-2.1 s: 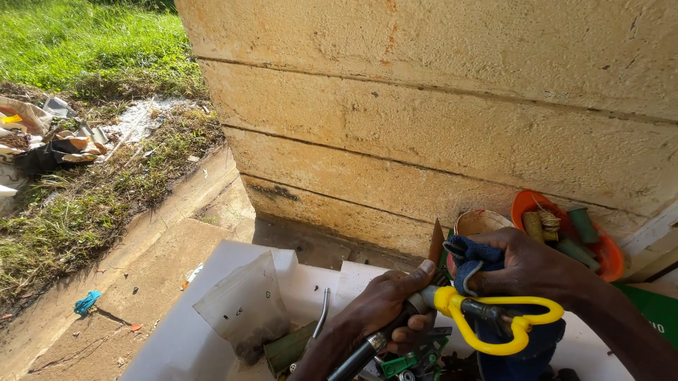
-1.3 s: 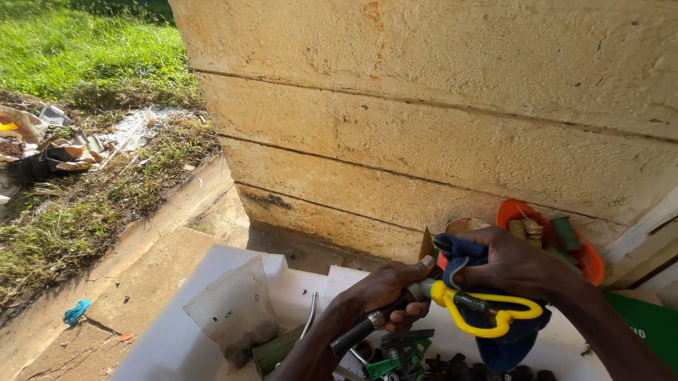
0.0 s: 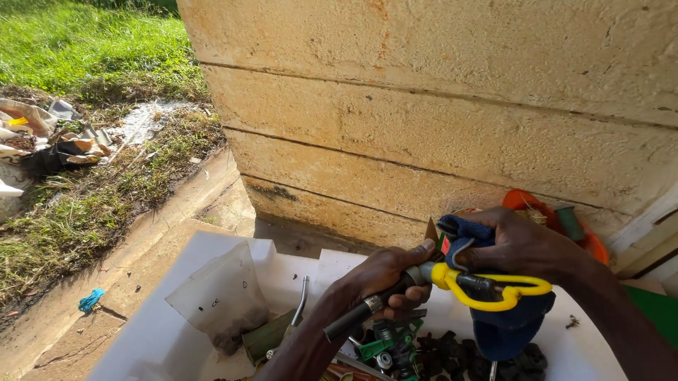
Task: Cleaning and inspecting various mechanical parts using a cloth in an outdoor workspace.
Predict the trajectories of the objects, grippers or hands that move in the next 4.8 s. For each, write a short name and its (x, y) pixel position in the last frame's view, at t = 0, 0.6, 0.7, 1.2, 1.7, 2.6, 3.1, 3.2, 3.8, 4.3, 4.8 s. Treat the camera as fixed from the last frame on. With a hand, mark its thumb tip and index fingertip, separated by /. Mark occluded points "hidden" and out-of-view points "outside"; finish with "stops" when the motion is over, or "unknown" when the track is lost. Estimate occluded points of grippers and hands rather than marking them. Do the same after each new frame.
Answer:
sprinkler with yellow heart-shaped frame and black pipe: (440, 275) (409, 238) (407, 234) (417, 238) (409, 243) (410, 249) (403, 245) (403, 245) (420, 246) (401, 243) (412, 247)
blue denim cloth: (498, 307) (433, 293) (432, 293) (434, 303) (409, 297) (435, 298) (432, 288) (413, 295) (443, 302) (405, 284) (450, 309)
left hand: (434, 240)/(434, 282) (387, 213)/(406, 254) (381, 215)/(407, 255) (389, 227)/(402, 244) (374, 231)/(390, 243) (385, 229)/(402, 247) (383, 228)/(395, 243) (382, 229)/(396, 242) (414, 230)/(418, 232) (389, 236)/(392, 225) (399, 240)/(401, 220)
right hand: (454, 260)/(445, 253) (424, 233)/(405, 249) (431, 233)/(403, 251) (439, 249)/(432, 232) (408, 247)/(399, 235) (418, 239)/(410, 233) (437, 236)/(427, 236) (403, 265)/(406, 240) (413, 289)/(402, 281) (400, 277)/(392, 270) (417, 271)/(413, 292)

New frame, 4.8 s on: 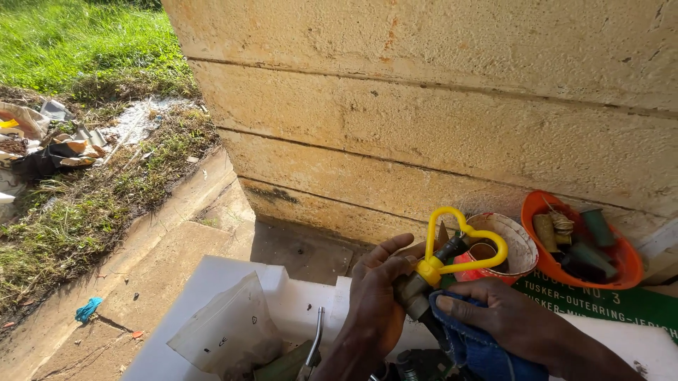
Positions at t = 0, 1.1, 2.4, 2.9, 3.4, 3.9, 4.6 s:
sprinkler with yellow heart-shaped frame and black pipe: (429, 272) (410, 257) (428, 258) (427, 266) (415, 261) (407, 255) (408, 249)
blue denim cloth: (477, 347) (454, 334) (478, 325) (486, 340) (472, 330) (477, 314) (450, 329)
left hand: (414, 265)/(414, 239) (417, 243)/(432, 243) (424, 248)/(452, 266) (447, 260)/(442, 295) (429, 250)/(433, 318) (401, 231)/(429, 288) (425, 242)/(414, 261)
right hand: (436, 300)/(430, 322) (415, 308)/(419, 307) (452, 268)/(444, 245) (448, 294)/(427, 284) (438, 292)/(434, 273) (474, 255)/(465, 250) (439, 294)/(431, 270)

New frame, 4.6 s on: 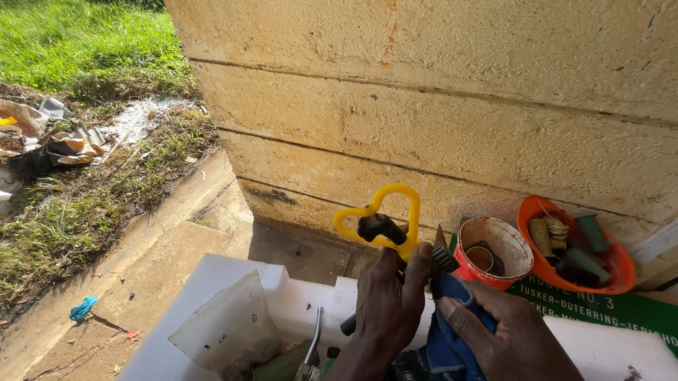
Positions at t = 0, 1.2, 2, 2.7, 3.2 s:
sprinkler with yellow heart-shaped frame and black pipe: (409, 253) (414, 262) (408, 257) (417, 264) (444, 291)
left hand: (426, 247)/(415, 265) (433, 255)/(415, 282) (426, 249)/(409, 273) (434, 264)/(420, 279) (466, 295)/(429, 317)
right hand: (440, 298)/(432, 274) (453, 283)/(453, 249) (435, 365)/(436, 370) (449, 295)/(436, 267) (465, 304)/(451, 302)

